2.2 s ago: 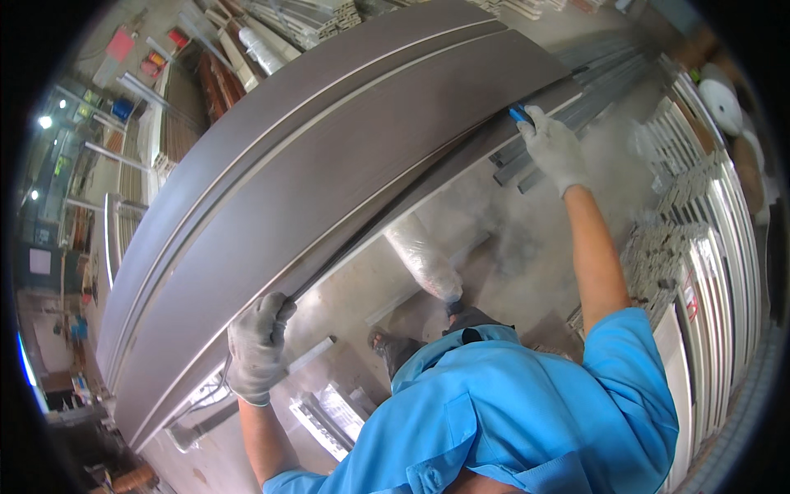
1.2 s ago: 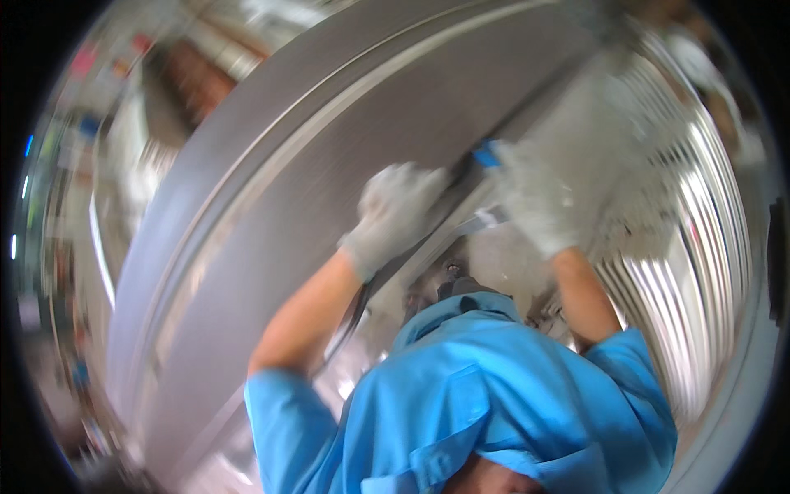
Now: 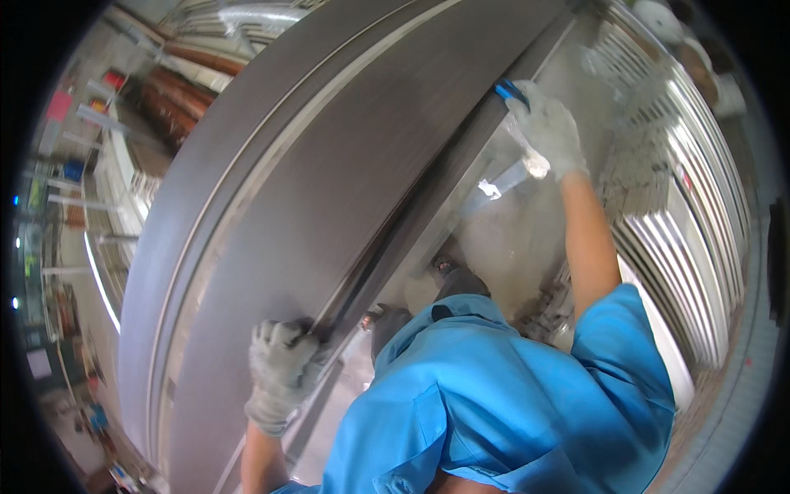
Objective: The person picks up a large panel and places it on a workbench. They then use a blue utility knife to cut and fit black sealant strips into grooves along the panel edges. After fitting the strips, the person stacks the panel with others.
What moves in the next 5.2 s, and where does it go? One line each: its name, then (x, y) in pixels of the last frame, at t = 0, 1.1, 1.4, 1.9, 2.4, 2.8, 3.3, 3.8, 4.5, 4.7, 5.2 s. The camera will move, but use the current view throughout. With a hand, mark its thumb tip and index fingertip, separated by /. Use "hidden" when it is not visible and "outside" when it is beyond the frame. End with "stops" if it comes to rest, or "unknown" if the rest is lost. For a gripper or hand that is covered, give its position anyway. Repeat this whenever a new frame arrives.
blue utility knife: (510, 94) (514, 97) (496, 115) (399, 248) (416, 242) (407, 246) (428, 203) (434, 193) (441, 180) (414, 220) (294, 380)
black sealant strip: (401, 228) (381, 263) (375, 268) (348, 300) (304, 365) (314, 348) (275, 416) (276, 434) (288, 411) (281, 425) (268, 435)
left hand: (322, 350)/(318, 343) (332, 350)/(318, 350) (332, 351)/(317, 351) (326, 344)/(316, 344) (272, 425)/(275, 418) (265, 428)/(266, 424) (251, 458)/(249, 453) (265, 457)/(256, 459) (263, 457)/(256, 460) (263, 455)/(256, 457) (260, 440)/(257, 437)
right hand: (514, 98)/(518, 87) (518, 105)/(523, 89) (501, 126)/(507, 110) (416, 265)/(419, 225) (414, 251)/(406, 215) (413, 253)/(400, 220) (422, 208)/(436, 175) (449, 173)/(463, 158) (437, 191)/(454, 172) (412, 234)/(430, 216) (300, 392)/(309, 378)

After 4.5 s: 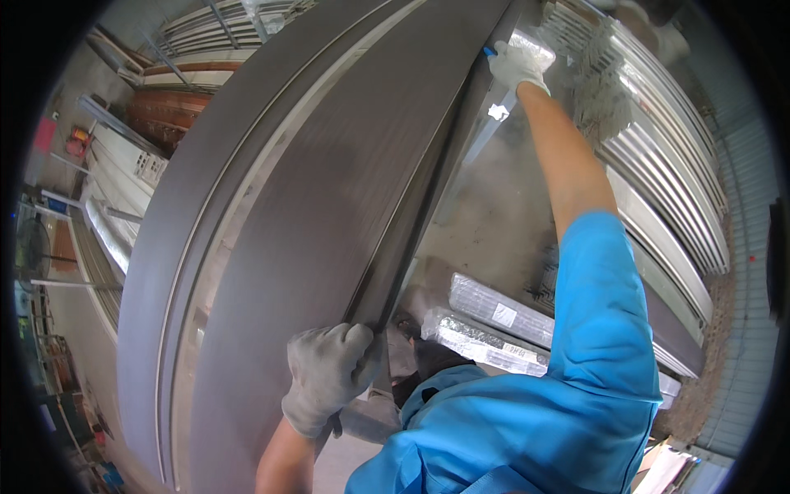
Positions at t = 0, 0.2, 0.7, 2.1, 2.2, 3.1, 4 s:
blue utility knife: (490, 53) (484, 67) (420, 180) (417, 199) (413, 204) (311, 421) (299, 453)
black sealant strip: (426, 204) (421, 223) (387, 277) (321, 408) (316, 407) outside outside
left hand: (371, 341)/(361, 348) (373, 334)/(361, 341) (368, 305)/(359, 308) (305, 491)/(294, 492) (306, 489)/(294, 490) outside outside
right hand: (492, 55)/(495, 51) (487, 71)/(492, 68) (429, 193)/(436, 178) (421, 211)/(429, 186) (417, 218)/(428, 193) (319, 431)/(326, 415) (303, 462)/(311, 451)

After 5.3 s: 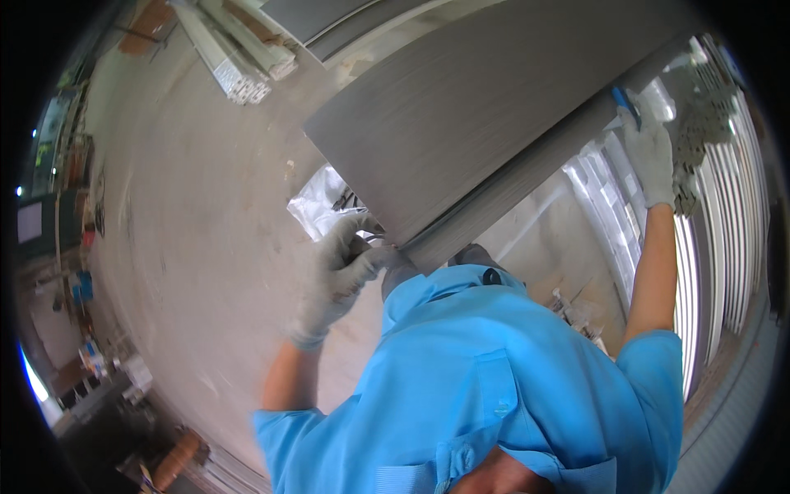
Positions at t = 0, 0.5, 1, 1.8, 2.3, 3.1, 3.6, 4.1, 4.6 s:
blue utility knife: (626, 105) (628, 105) (628, 105) (586, 128) (499, 196) (479, 215) (445, 230) (509, 268) (410, 216)
black sealant strip: (475, 191) (460, 213) (459, 219) (448, 214) (427, 227) (423, 230) (416, 235) (403, 227) (389, 230)
left hand: (392, 249)/(388, 236) (407, 260)/(404, 256) (402, 257)/(381, 216) (400, 249)/(401, 194) (410, 244)/(404, 187) (401, 255)/(395, 247) (405, 256)/(404, 246) (393, 239)/(389, 232) (384, 238)/(380, 231)
right hand: (623, 107)/(629, 92) (623, 106)/(634, 98) (618, 106)/(629, 95) (586, 136)/(595, 131) (501, 228)/(522, 197) (477, 240)/(498, 210) (447, 261)/(469, 225) (475, 272)/(519, 240) (414, 232)/(424, 207)

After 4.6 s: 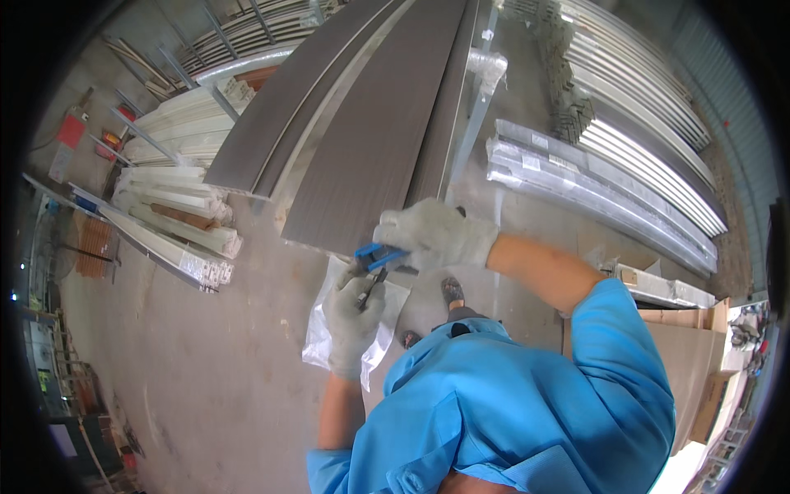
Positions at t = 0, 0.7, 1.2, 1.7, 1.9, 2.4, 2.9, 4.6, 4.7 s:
blue utility knife: (384, 257) (397, 258) (437, 300) (427, 328) (421, 327) (497, 296) (513, 247) (598, 27) (593, 29)
black sealant strip: (378, 279) (386, 277) (391, 275) (392, 286) (388, 293) (377, 300) (377, 300) hidden hidden
left hand: (378, 288)/(373, 285) (399, 303)/(394, 290) (380, 305)/(364, 278) (378, 332)/(388, 329) (375, 338)/(387, 341) (311, 376)/(333, 365) (435, 331)/(445, 334) outside outside
right hand: (394, 266)/(388, 244) (404, 262)/(392, 214) (469, 318)/(465, 309) (444, 337)/(443, 317) (440, 333)/(437, 317) (501, 296)/(514, 296) (496, 273)/(486, 260) (598, 22)/(595, 25) (588, 25)/(587, 29)

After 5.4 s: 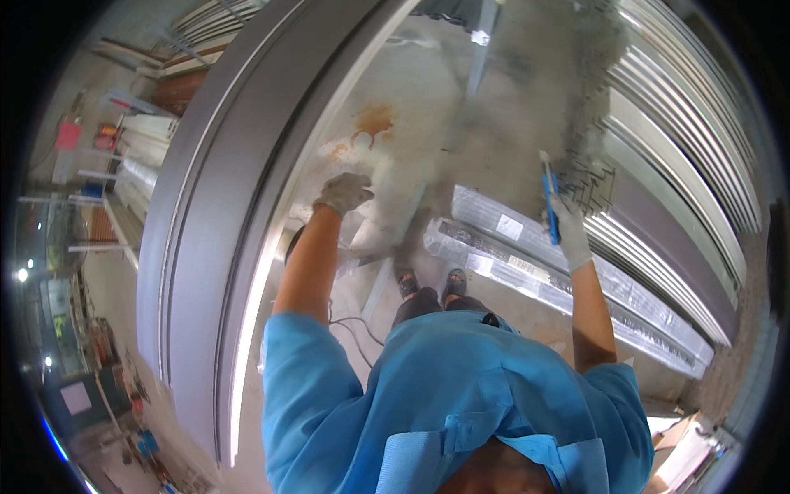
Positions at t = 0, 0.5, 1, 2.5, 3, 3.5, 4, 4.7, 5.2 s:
blue utility knife: (551, 201) (532, 217) (540, 191) (625, 121) stops
large gray-brown panel: (247, 154) (247, 154) (247, 154) (247, 154) (247, 154) (313, 68) (361, 50) (373, 29) (358, 71)
left hand: (368, 196)/(365, 184) (371, 184)/(368, 173) (388, 197)/(391, 181) (349, 42)/(331, 18) (368, 32)/(353, 14) (253, 62)/(246, 89) (270, 56)/(266, 78) (283, 50)/(281, 70) (261, 98)/(257, 125)
right hand: (552, 195)/(547, 201) (530, 215)/(529, 217) (531, 187)/(535, 189) (580, 126)/(581, 134) (528, 117)/(525, 121) (444, 17)/(436, 20) (413, 7)/(412, 18) (416, 2)/(415, 13) (406, 14)/(399, 33)

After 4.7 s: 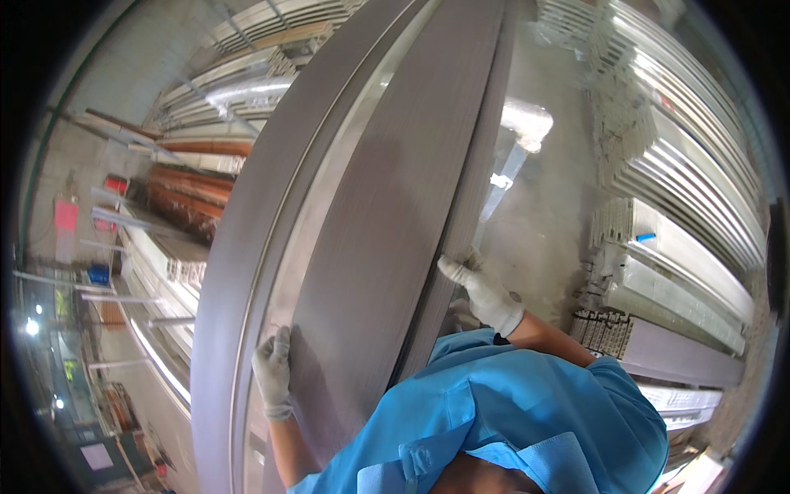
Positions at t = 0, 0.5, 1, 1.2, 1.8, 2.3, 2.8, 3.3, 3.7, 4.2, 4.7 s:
large gray-brown panel: (383, 253) (373, 325) (364, 325) (376, 315) (395, 225) (442, 189) (606, 181) (658, 222) (681, 265) (690, 307) (689, 329)
left hand: (283, 327)/(290, 352) (282, 389)/(286, 402) (267, 390)/(278, 413) (261, 368)/(275, 396) (275, 355)/(274, 351) (312, 354)/(307, 346) (537, 280)/(485, 271) (602, 240)/(561, 216) (665, 253)/(653, 224) (675, 268)/(659, 246) (688, 290)/(669, 267)
right hand: (444, 259)/(439, 247) (434, 305)/(422, 303) (436, 289)/(427, 278) (453, 252)/(446, 242) (457, 222)/(441, 224) (508, 205)/(479, 202) (637, 216)/(605, 208) (671, 255)/(643, 239) (680, 290)/(666, 280) (698, 338)/(686, 332) (695, 360)/(683, 353)

